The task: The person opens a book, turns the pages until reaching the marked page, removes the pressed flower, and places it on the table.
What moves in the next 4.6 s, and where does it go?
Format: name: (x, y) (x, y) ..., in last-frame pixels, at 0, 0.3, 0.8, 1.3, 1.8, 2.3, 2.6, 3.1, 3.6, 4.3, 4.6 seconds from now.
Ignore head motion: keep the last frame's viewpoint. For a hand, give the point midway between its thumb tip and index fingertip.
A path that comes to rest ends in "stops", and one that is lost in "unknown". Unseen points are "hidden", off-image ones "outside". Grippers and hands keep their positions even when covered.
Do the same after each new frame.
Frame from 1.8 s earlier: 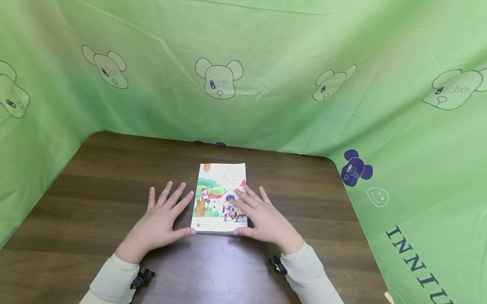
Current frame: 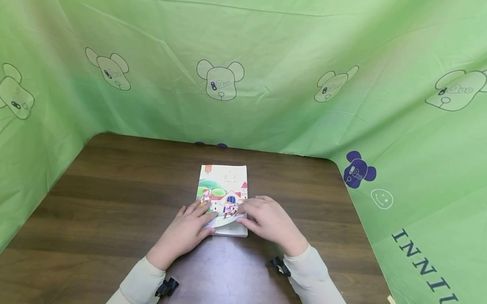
illustrated paperback book: (222, 199) (222, 199) (220, 200) (214, 200) (207, 199) (200, 200) stops
left hand: (229, 221) (227, 218) (220, 206) (210, 205) (198, 204) (198, 215) (201, 216) (208, 217) (221, 227) (224, 225) (221, 221)
right hand: (250, 217) (256, 206) (251, 216) (245, 222) (246, 225) (247, 226) (250, 230) (256, 230) (255, 221) (252, 215) (254, 208)

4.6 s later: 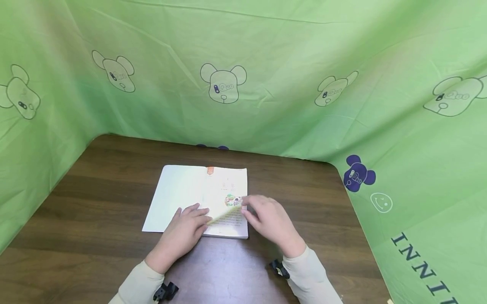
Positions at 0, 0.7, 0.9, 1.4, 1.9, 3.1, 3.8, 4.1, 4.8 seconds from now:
left hand: (222, 222) (209, 201) (208, 202) (209, 206) (207, 211) (211, 217) (222, 225) (221, 226) (219, 213)
right hand: (255, 209) (249, 223) (248, 226) (248, 228) (249, 227) (258, 232) (256, 220) (254, 215) (258, 211)

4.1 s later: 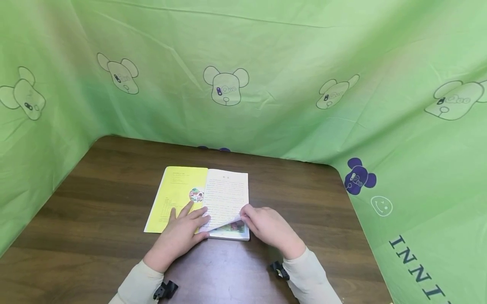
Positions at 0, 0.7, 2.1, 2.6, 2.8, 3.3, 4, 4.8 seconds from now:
left hand: (222, 227) (220, 214) (210, 211) (215, 216) (216, 218) (216, 219) (221, 224) (220, 217)
right hand: (255, 217) (259, 213) (250, 227) (250, 229) (250, 229) (253, 233) (255, 227) (260, 213)

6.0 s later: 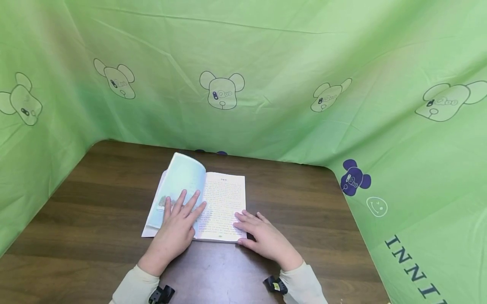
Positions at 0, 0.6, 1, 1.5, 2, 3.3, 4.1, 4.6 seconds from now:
left hand: (210, 214) (213, 222) (216, 224) (218, 229) (218, 226) (196, 204) (203, 218) (211, 222)

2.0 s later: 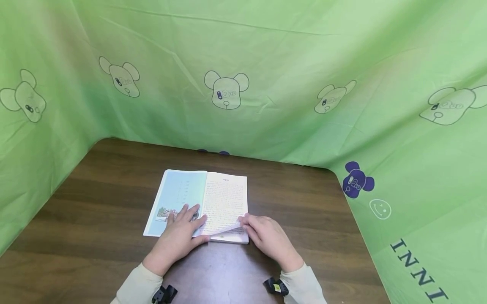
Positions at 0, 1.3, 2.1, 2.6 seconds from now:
left hand: (221, 227) (199, 203) (205, 219) (213, 222)
right hand: (254, 224) (251, 232) (250, 235) (253, 238)

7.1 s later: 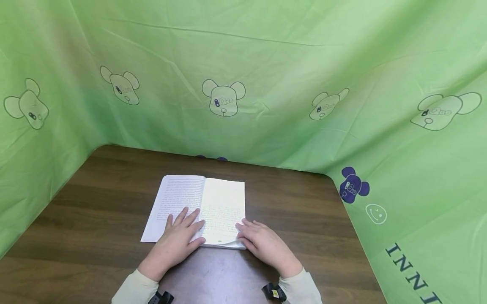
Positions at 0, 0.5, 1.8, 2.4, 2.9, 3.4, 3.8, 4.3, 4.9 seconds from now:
left hand: (217, 230) (221, 234) (201, 210) (206, 217) (210, 222) (211, 225) (216, 230) (219, 233) (220, 234)
right hand: (253, 240) (252, 235) (249, 240) (250, 241) (252, 242) (254, 242) (253, 237) (251, 229) (250, 228)

